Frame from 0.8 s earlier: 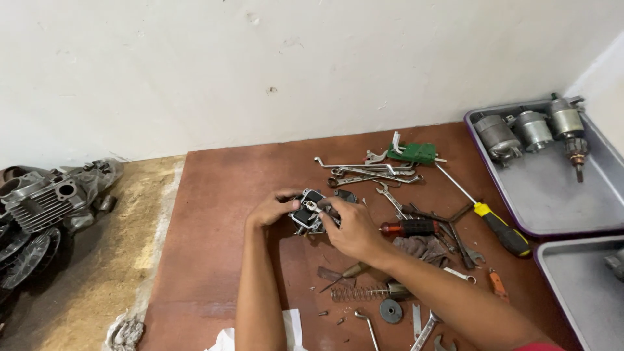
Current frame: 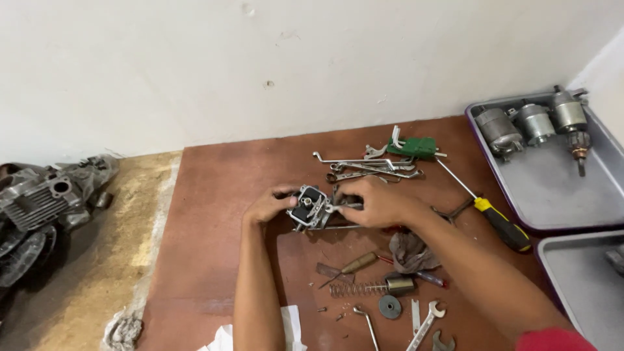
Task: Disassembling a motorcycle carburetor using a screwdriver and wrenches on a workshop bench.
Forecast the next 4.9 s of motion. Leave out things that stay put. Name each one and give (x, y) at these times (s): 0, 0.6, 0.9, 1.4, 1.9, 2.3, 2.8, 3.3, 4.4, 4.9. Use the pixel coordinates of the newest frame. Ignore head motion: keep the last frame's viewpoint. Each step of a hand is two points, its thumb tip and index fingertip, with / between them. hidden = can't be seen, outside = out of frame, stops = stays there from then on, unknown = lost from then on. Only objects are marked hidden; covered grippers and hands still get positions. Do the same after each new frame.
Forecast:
small silver open-end wrench: (341, 207) (339, 248) (351, 245) stops
small dark steel wrench: hidden hidden hidden hidden hidden hidden hidden (441, 239) (343, 185) (340, 194)
red and black screwdriver: (375, 226) (375, 226) (375, 226) (375, 226) (375, 226) (399, 219) stops
right hand: (341, 213)/(339, 205) (347, 249)/(347, 246) (368, 232)/(364, 233) (433, 256)/(413, 239) (442, 233)/(456, 230) (446, 235)/(461, 234) (445, 250)/(456, 244) (460, 255)/(468, 250) (339, 184)/(338, 179) (338, 190)/(340, 187)

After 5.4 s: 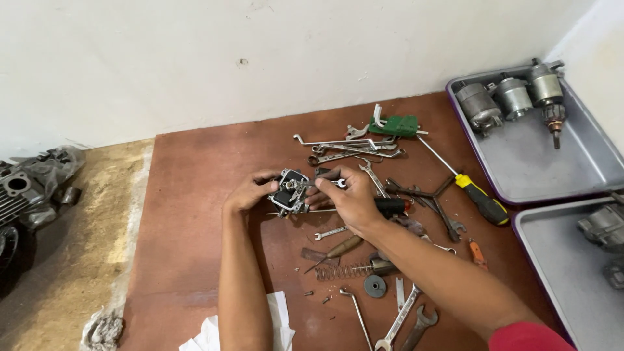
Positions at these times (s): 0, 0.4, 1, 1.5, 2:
small dark steel wrench: (320, 183) (318, 189) (314, 190) (316, 181) (323, 165)
right hand: (320, 181)/(321, 179) (312, 186)/(313, 185) (307, 196)/(304, 189) (313, 186)/(311, 178) (320, 165)/(315, 161)

